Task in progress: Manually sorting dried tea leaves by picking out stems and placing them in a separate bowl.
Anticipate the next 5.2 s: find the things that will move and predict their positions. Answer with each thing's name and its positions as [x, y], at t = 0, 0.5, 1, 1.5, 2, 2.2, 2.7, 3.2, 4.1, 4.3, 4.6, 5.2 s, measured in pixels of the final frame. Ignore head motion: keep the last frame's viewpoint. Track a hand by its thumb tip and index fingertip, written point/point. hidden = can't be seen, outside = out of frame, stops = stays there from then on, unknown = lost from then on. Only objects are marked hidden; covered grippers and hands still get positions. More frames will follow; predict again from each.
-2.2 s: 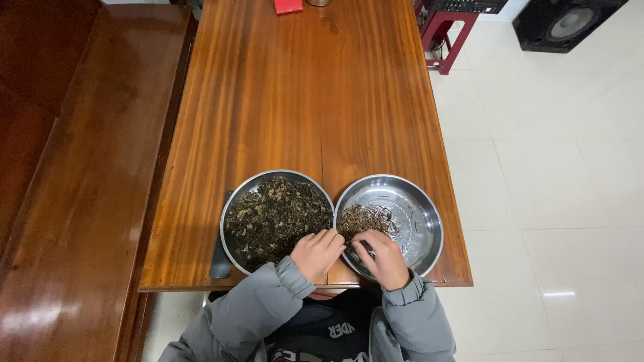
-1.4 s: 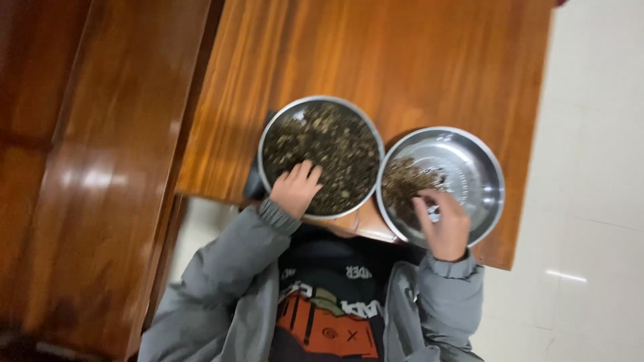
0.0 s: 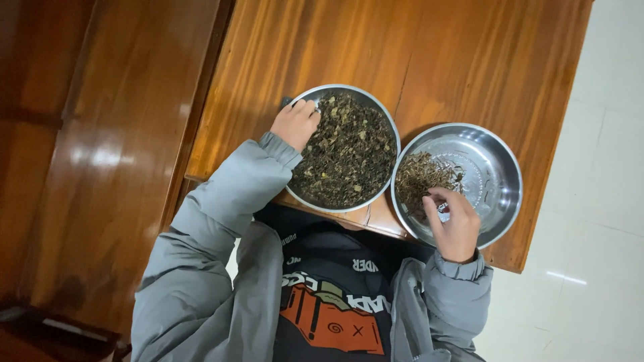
left hand: [320, 119]/[312, 119] [314, 117]/[315, 120] [312, 121]/[321, 112] [317, 129]/[318, 119] [315, 130]/[320, 110] [312, 132]/[319, 108] [308, 129]/[316, 105] [320, 122]/[315, 106] [409, 200]/[398, 197] [406, 200]/[395, 197] [382, 191]/[365, 191] [315, 127]/[307, 122]
right hand: [428, 193]/[432, 189] [428, 194]/[432, 190] [430, 196]/[435, 189] [430, 197]/[433, 190] [427, 196]/[431, 190] [425, 196]/[430, 190] [424, 197]/[427, 190] [423, 197]/[426, 190] [413, 201]/[409, 198] [413, 201]/[408, 198] [429, 197]/[428, 195] [437, 192]/[438, 187]

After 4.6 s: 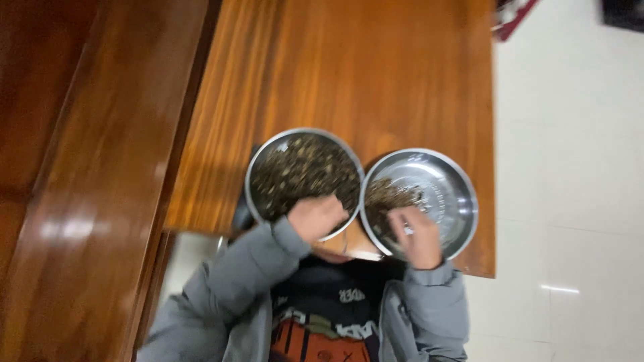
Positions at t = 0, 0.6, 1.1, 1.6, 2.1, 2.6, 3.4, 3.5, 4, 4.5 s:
left hand: [349, 216]/[335, 217] [285, 169]/[277, 165] [282, 166]/[283, 164] [280, 164]/[284, 161] [282, 167]/[286, 156] [287, 169]/[285, 162] [279, 176]/[287, 160] [279, 177]/[288, 159] [289, 167]/[285, 166] [289, 161]/[277, 163]
right hand: [391, 216]/[391, 214] [398, 210]/[398, 205] [392, 212]/[394, 204] [397, 211]/[398, 205] [398, 211]/[399, 203] [396, 212]/[397, 204] [397, 211]/[398, 203] [397, 211]/[398, 203] [395, 213]/[396, 204] [388, 213]/[390, 207]

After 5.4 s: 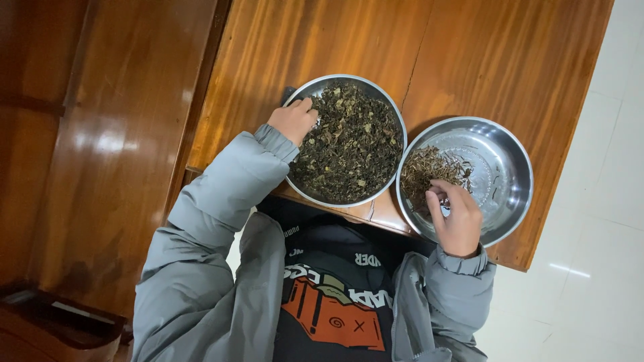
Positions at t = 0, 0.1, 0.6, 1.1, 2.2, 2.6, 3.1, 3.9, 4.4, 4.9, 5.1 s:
left hand: [314, 128]/[309, 119] [316, 125]/[308, 119] [317, 123]/[312, 121] [321, 127]/[312, 123] [319, 123]/[315, 117] [336, 129]/[329, 130] [419, 189]/[415, 194] [327, 124]/[323, 125] [332, 122]/[332, 113] [329, 118]/[331, 99] [337, 124]/[339, 117]
right hand: [431, 189]/[434, 181] [431, 189]/[434, 180] [431, 188]/[434, 179] [431, 188]/[434, 181] [425, 190]/[427, 182] [421, 191]/[423, 183] [423, 193]/[421, 190] [445, 190]/[450, 187] [440, 190]/[446, 185] [440, 193]/[443, 188] [437, 192]/[440, 187]

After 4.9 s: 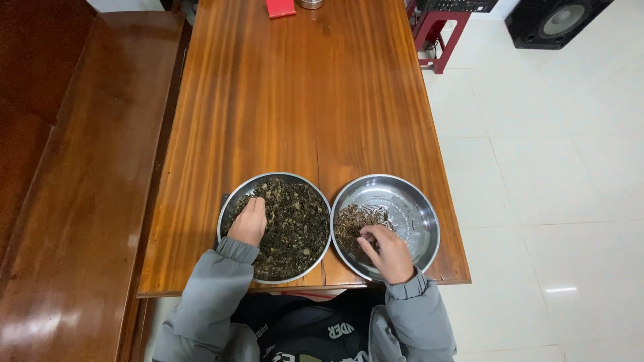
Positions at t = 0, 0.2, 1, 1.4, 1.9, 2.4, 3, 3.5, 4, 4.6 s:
left hand: [263, 212]/[261, 197] [270, 214]/[269, 209] [343, 251]/[340, 248] [341, 247]/[337, 252] [259, 208]/[252, 205] [257, 214]/[251, 209] [259, 205]/[254, 205] [261, 207]/[260, 200] [258, 209]/[253, 202] [265, 207]/[258, 206]
right hand: [361, 238]/[362, 233] [358, 238]/[359, 233] [342, 247]/[339, 245] [348, 246]/[348, 243] [357, 240]/[360, 237] [354, 240]/[356, 238] stops

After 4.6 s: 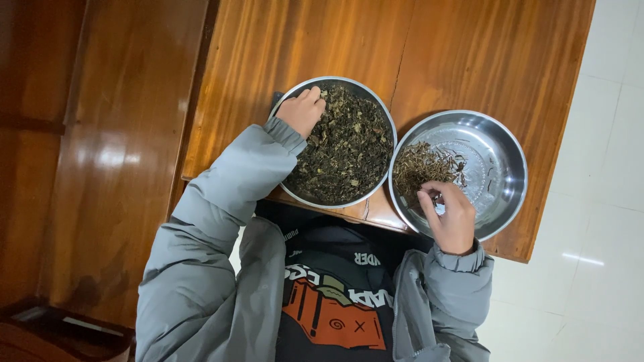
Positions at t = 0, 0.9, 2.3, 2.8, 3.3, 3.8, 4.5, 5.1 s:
left hand: [323, 113]/[316, 110] [321, 101]/[318, 107] [316, 107]/[321, 108] [324, 123]/[323, 123] [390, 169]/[393, 168] [426, 183]/[419, 186] [443, 191]/[438, 192] [422, 175]/[421, 175]
right hand: [421, 189]/[425, 186] [421, 193]/[425, 188] [427, 191]/[430, 185] [421, 190]/[423, 184] [404, 185]/[405, 177] [437, 188]/[433, 189] [450, 194]/[446, 194] [448, 191]/[445, 191]

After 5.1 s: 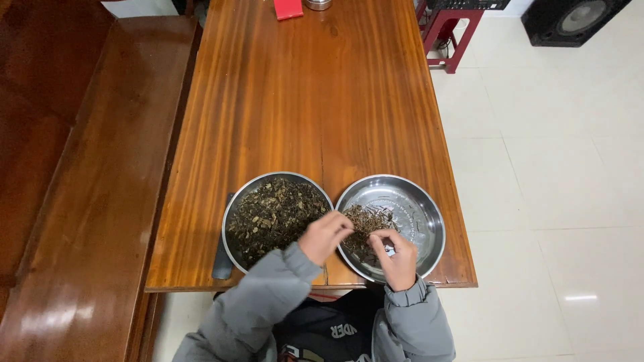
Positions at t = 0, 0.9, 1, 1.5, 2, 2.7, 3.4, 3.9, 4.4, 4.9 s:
left hand: [352, 230]/[352, 230] [273, 201]/[268, 195] [279, 201]/[274, 191] [279, 203]/[276, 197] [285, 198]/[282, 195] [289, 200]/[290, 193] [281, 208]/[281, 203] [281, 219]/[283, 208] [284, 222]/[285, 215] [284, 222]/[286, 212]

